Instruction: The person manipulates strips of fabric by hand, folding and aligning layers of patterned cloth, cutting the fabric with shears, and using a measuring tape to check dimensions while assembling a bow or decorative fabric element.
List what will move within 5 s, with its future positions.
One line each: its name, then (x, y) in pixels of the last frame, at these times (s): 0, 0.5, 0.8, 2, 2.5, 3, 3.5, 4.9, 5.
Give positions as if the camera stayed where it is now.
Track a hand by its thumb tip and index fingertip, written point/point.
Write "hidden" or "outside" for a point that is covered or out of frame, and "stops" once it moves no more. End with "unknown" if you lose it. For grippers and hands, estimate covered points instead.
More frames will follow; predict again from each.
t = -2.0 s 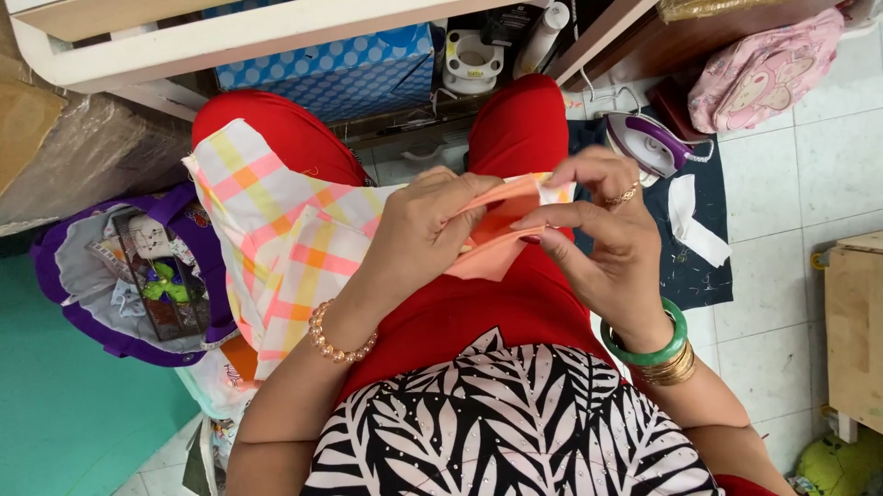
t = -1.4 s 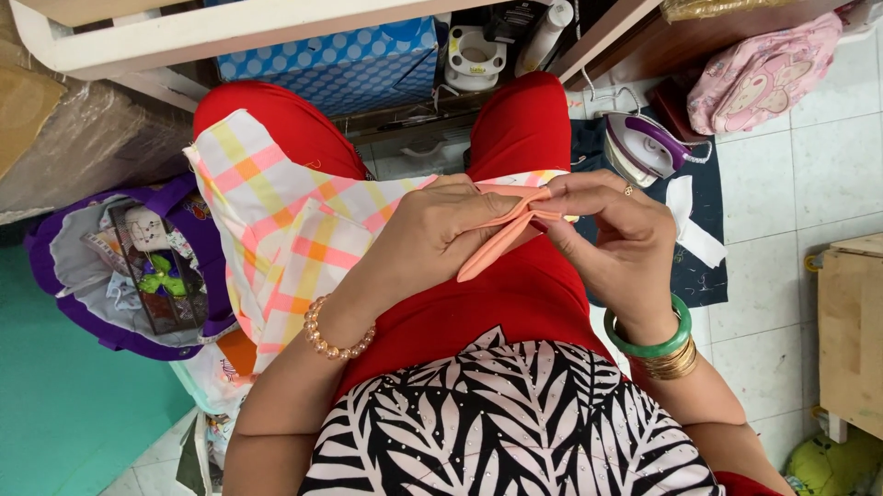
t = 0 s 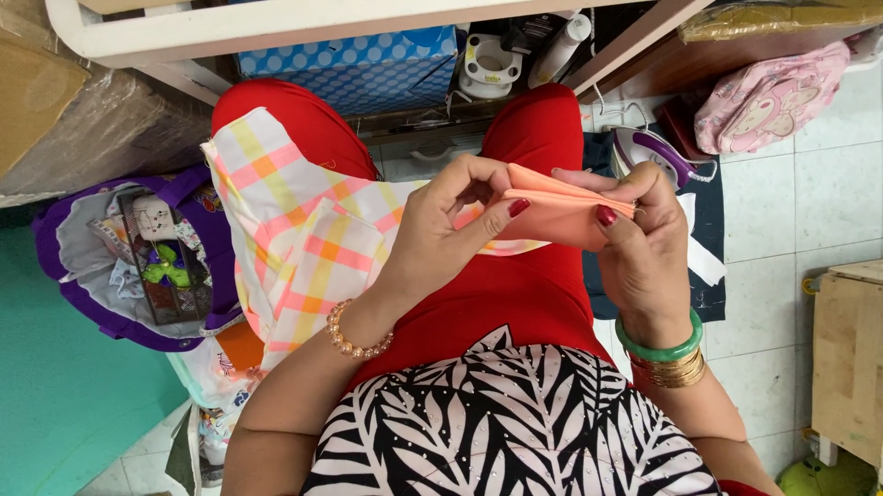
plain peach fabric strip: (559, 214) (558, 217) (561, 209) (249, 159) (262, 186) (271, 183) (298, 182) (336, 179) (331, 179)
left hand: (515, 201)/(509, 197) (507, 194)/(507, 158) (507, 201)/(505, 138) outside (111, 206)/(120, 204) (140, 217)/(142, 208) (171, 216)/(163, 208) (265, 189)/(265, 188) (250, 192)/(253, 192)
right hand: (602, 207)/(613, 206) (604, 212)/(614, 208) (609, 199)/(618, 199) (443, 184)/(441, 168) (408, 210)/(419, 99) (363, 166)/(384, 122) (395, 138)/(420, 100) (393, 165)/(405, 80) (444, 167)/(422, 74)

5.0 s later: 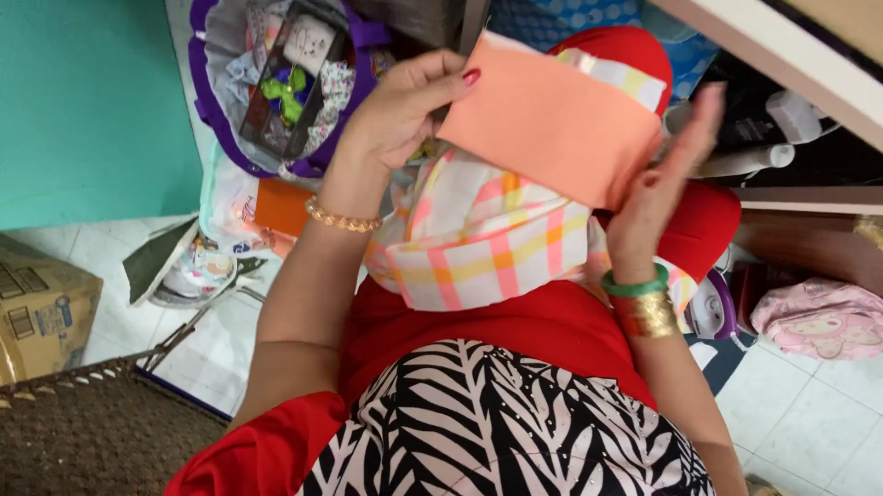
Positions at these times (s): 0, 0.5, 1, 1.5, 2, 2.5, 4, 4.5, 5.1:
plain peach fabric strip: (549, 124) (552, 128) (531, 120) (530, 115) (528, 114) (518, 109) (477, 60) (476, 51) (467, 42)
plaid fabric strip: (490, 265) (443, 277) (512, 271) (510, 272) (488, 268) (819, 235) (501, 97) stops
left hand: (473, 82)/(472, 84) (482, 83)/(477, 88) (455, 82)/(453, 81) (453, 78)/(450, 81) (452, 78)/(449, 81) (443, 68)/(438, 76) (452, 72)/(456, 60) (443, 72)/(449, 61) (441, 52)/(445, 49)
right hand: (641, 185)/(713, 96) (418, 278)/(433, 249) (558, 271)/(556, 259) (536, 259)/(539, 244) (485, 273)/(462, 225) (874, 210)/outside (480, 69)/(485, 23) (465, 46)/outside (468, 51)/(482, 41)

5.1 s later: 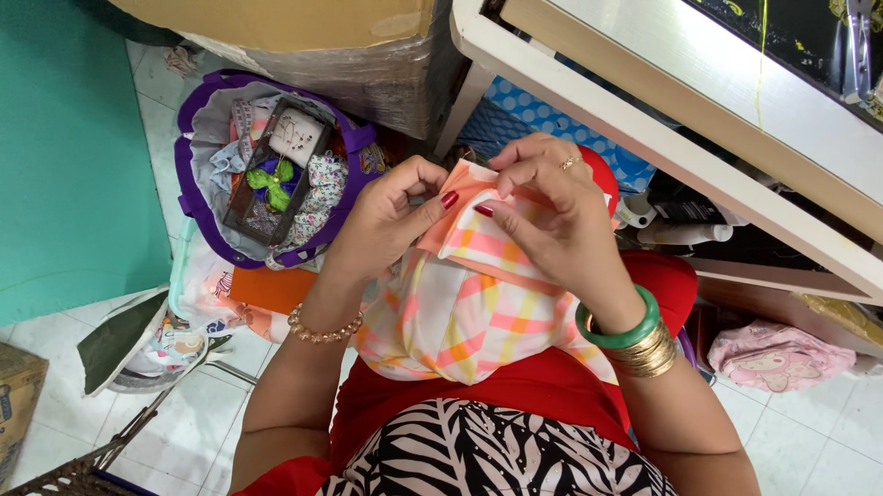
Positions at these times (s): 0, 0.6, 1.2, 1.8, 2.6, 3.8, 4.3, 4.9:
plain peach fabric strip: (476, 187) (464, 182) (470, 176) (511, 197) (484, 184) (443, 186) (457, 182) (493, 187)
plaid fabric strip: (504, 234) (492, 224) (496, 220) (497, 215) (471, 221) (464, 230) (483, 231) (486, 230)
left hand: (453, 197)/(455, 190) (450, 193)/(446, 198) (449, 190)/(456, 185) (441, 177)/(449, 169) (372, 163)/(365, 152) (331, 161)/(320, 147) (350, 162)/(343, 149) (353, 164)/(346, 153)
right hand: (481, 204)/(495, 198) (472, 197)/(492, 194) (471, 195)/(501, 176) (470, 172)/(486, 160) (587, 272)/(593, 253) (562, 271)/(582, 258) (588, 263)/(581, 250) (591, 245)/(617, 261)

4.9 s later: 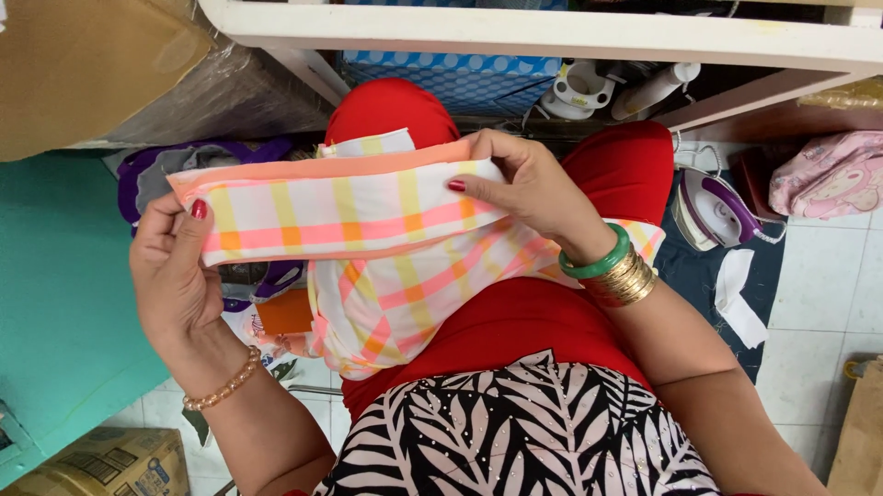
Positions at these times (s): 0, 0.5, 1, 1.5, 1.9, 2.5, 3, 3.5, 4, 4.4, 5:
plain peach fabric strip: (331, 169) (346, 163) (334, 167) (315, 173) (323, 172) (371, 169) (396, 171) (410, 165) (371, 170) (350, 163) (350, 165)
plaid fabric strip: (348, 212) (364, 203) (356, 206) (332, 213) (341, 215) (379, 211) (407, 218) (413, 209) (385, 212) (368, 204) (366, 199)
left hand: (202, 208)/(197, 200) (235, 208)/(224, 198) (227, 207)/(223, 194) (213, 217)/(175, 214) (230, 216)/(213, 214) (293, 205)/(296, 200) (281, 224)/(297, 219) (312, 196)/(316, 203) (262, 203)/(251, 214) (254, 196)/(229, 205) (233, 203)/(210, 211)
right hand: (451, 181)/(483, 186) (470, 170)/(488, 170) (445, 189)/(459, 183) (435, 185)/(453, 174) (443, 191)/(452, 179) (453, 190)/(450, 184) (550, 199)/(545, 194) (542, 194)/(540, 196) (524, 189)/(520, 193) (493, 174)/(499, 180) (485, 162)/(486, 158)

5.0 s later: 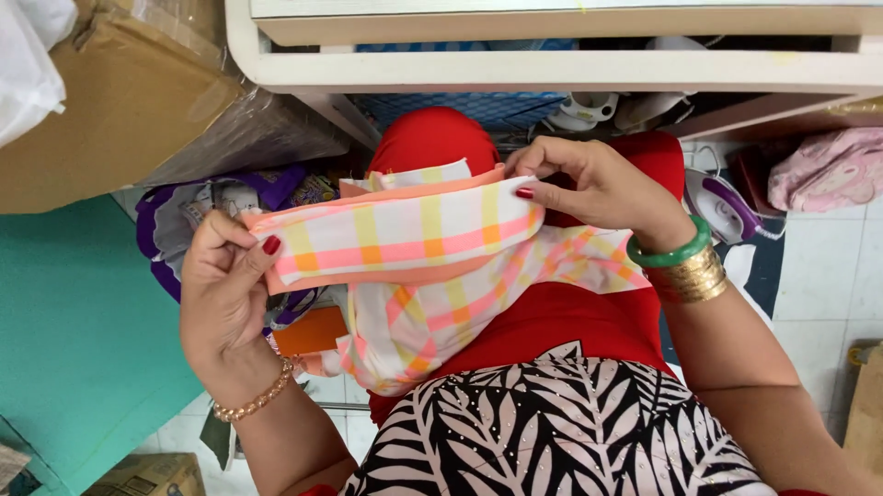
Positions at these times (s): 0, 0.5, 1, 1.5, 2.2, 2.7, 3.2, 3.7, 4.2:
plain peach fabric strip: (386, 200) (396, 248) (387, 250) (349, 266) (293, 268) (284, 272) (255, 254) (273, 286) (273, 267)
plaid fabric strip: (403, 231) (401, 231) (388, 233) (366, 255) (310, 268) (301, 272) (345, 280) (296, 273) (296, 268)
left hand: (271, 241)/(249, 250) (283, 243)/(252, 254) (272, 238)/(242, 251) (271, 243)/(222, 190) (219, 229)/(254, 210) (214, 237)/(237, 220) (199, 225)/(226, 229) (177, 243)/(211, 224) (183, 236)/(216, 217)
right hand: (520, 191)/(520, 187) (519, 192)/(515, 193) (500, 192)/(504, 191) (268, 244)/(271, 243) (255, 236)/(247, 230) (248, 232)/(248, 230) (293, 238)/(300, 231) (231, 222)/(232, 218) (244, 222)/(248, 218)

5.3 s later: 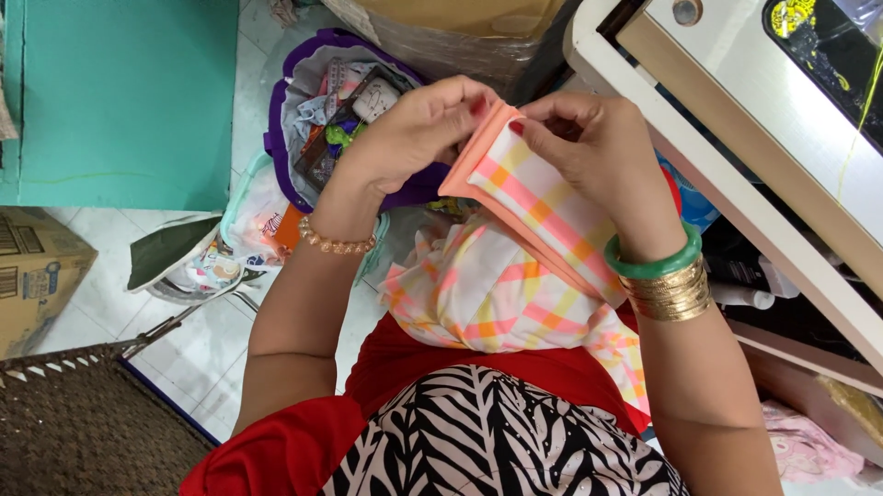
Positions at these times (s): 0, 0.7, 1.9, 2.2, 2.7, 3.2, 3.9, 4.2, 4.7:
plain peach fabric strip: (524, 204) (546, 224) (531, 185) (525, 183) (508, 193) (491, 201) (734, 401) (655, 433) (625, 403)
plaid fabric strip: (545, 200) (558, 206) (517, 217) (522, 211) (511, 206) (501, 220) (786, 403) (671, 423) (640, 398)
left hand: (490, 105)/(503, 116) (499, 144)/(468, 150) (375, 113)/(346, 136) (373, 113)/(350, 129) (339, 121)/(330, 113) (314, 136)/(293, 108) (754, 234)/(713, 232) (656, 333)/(629, 325) (616, 329)/(611, 329)
right hand: (524, 123)/(517, 130) (541, 124)/(521, 128) (638, 266)/(663, 274) (646, 260)/(662, 261) (646, 242)/(665, 231) (638, 247)/(636, 250) (856, 491)/(861, 490) (696, 471)/(687, 463) (690, 407)/(705, 377)

